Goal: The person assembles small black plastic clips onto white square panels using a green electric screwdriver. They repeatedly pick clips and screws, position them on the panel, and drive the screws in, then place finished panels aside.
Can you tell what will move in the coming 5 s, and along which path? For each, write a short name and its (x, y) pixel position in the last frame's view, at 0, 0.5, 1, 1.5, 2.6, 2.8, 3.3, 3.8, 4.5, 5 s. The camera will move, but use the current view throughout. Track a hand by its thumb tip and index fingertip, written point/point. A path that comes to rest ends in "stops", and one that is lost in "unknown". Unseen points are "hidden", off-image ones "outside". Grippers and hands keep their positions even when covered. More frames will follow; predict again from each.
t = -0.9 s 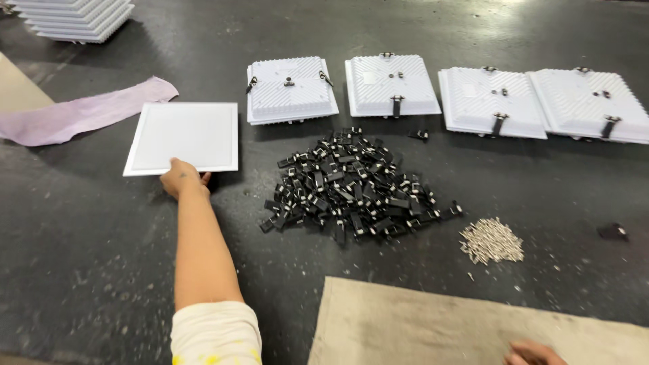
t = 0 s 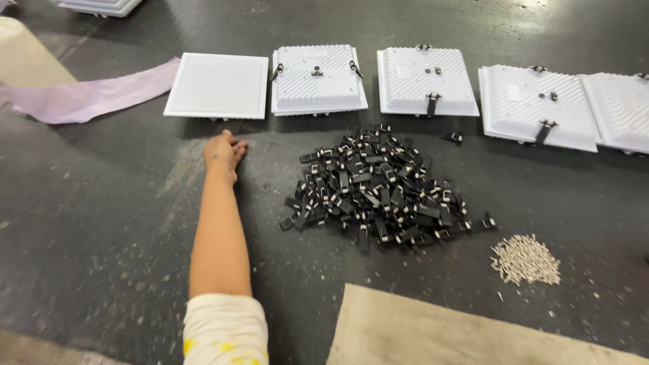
white square panel: hidden hidden hidden outside outside outside outside (463, 357) stops
left hand: (226, 130)/(235, 136) (261, 232)/(263, 230) (259, 306)/(258, 302) outside/(418, 364) outside outside outside outside (440, 283)/(425, 262) (411, 273)/(410, 269)

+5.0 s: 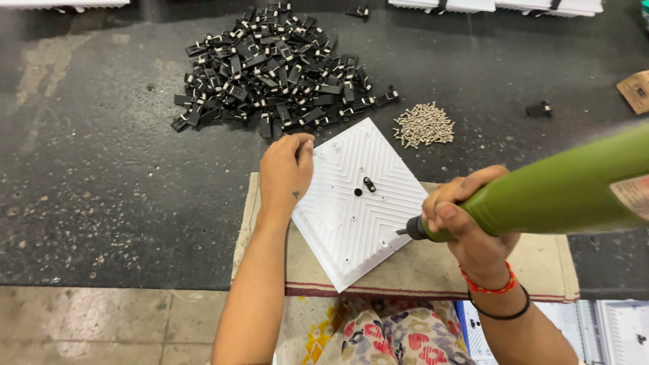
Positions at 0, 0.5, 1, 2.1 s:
green electric screwdriver: (548, 193) (550, 186) (523, 195) (471, 200)
left hand: (310, 143)/(310, 140) (283, 139)/(269, 127) (282, 136)/(273, 126) (281, 136)/(275, 124)
right hand: (447, 204)/(466, 196) (459, 200)/(476, 192) (445, 207)/(459, 200) (443, 239)/(440, 213)

